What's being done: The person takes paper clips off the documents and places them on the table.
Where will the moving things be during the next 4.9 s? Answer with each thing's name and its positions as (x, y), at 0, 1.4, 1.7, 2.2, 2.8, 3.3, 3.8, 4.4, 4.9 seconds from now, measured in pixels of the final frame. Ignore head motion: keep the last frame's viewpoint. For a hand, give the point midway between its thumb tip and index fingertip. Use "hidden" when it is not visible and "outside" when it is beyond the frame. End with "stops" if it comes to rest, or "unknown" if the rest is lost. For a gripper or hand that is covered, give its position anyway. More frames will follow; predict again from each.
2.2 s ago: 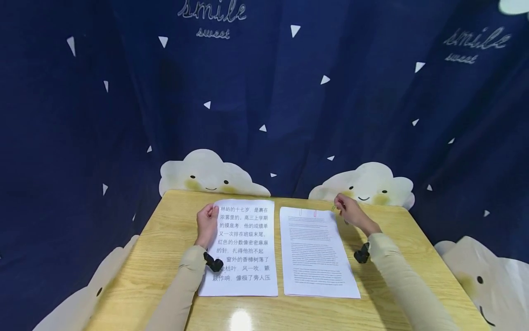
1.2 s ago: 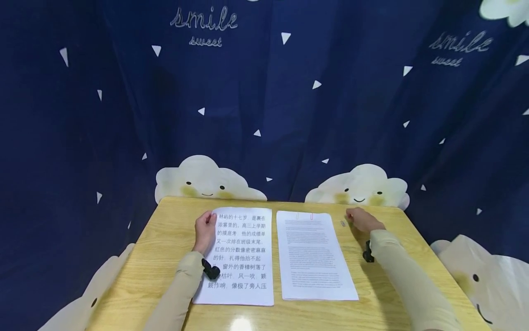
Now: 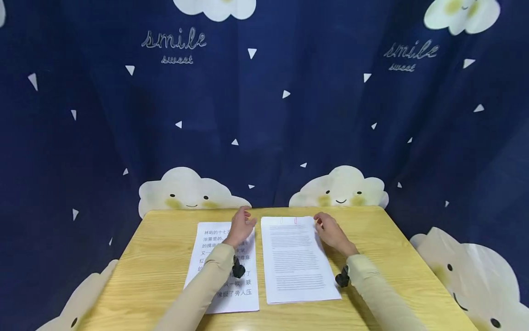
pale yellow paper clip: (282, 221) hidden hidden hidden hidden hidden (286, 209) stops
left hand: (255, 213) (274, 218) stops
right hand: (318, 222) (292, 209) (287, 212) (285, 212) (286, 211) (287, 211) (288, 208) (285, 212) (286, 212)

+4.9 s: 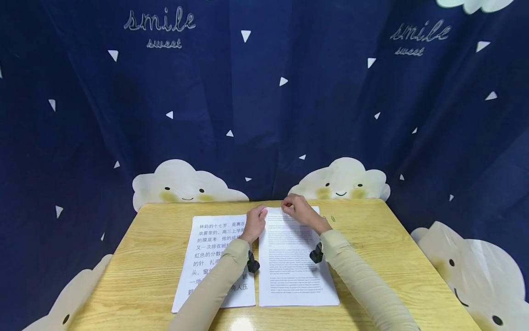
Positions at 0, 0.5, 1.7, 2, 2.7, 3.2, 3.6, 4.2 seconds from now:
pale yellow paper clip: (283, 206) (282, 206) (294, 198) (302, 198) (321, 203) (328, 216) (330, 221) (330, 223)
right hand: (284, 207) (284, 207) (295, 200) (304, 199) (322, 204) (330, 215) (332, 221) (331, 223)

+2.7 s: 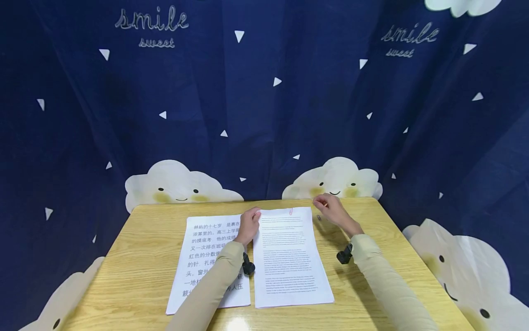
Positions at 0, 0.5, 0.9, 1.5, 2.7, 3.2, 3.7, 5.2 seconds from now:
pale yellow paper clip: (315, 202) (322, 215) (324, 220) (324, 221) hidden hidden hidden hidden
right hand: (316, 203) (324, 214) (326, 220) (325, 222) (296, 207) stops

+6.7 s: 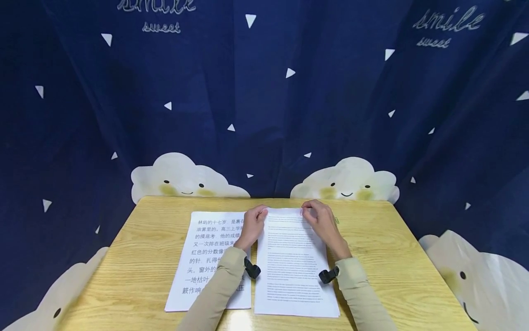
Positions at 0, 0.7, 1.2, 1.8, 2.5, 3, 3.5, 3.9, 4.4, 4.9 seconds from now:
pink paper clip: (302, 211) (301, 212) (301, 211) (299, 211) (301, 214) (300, 214) (300, 213) (300, 211) (322, 201) (328, 207)
right hand: (305, 209) (305, 208) (305, 208) (308, 205) (306, 210) (306, 212) (307, 210) (306, 209) (325, 197) (330, 202)

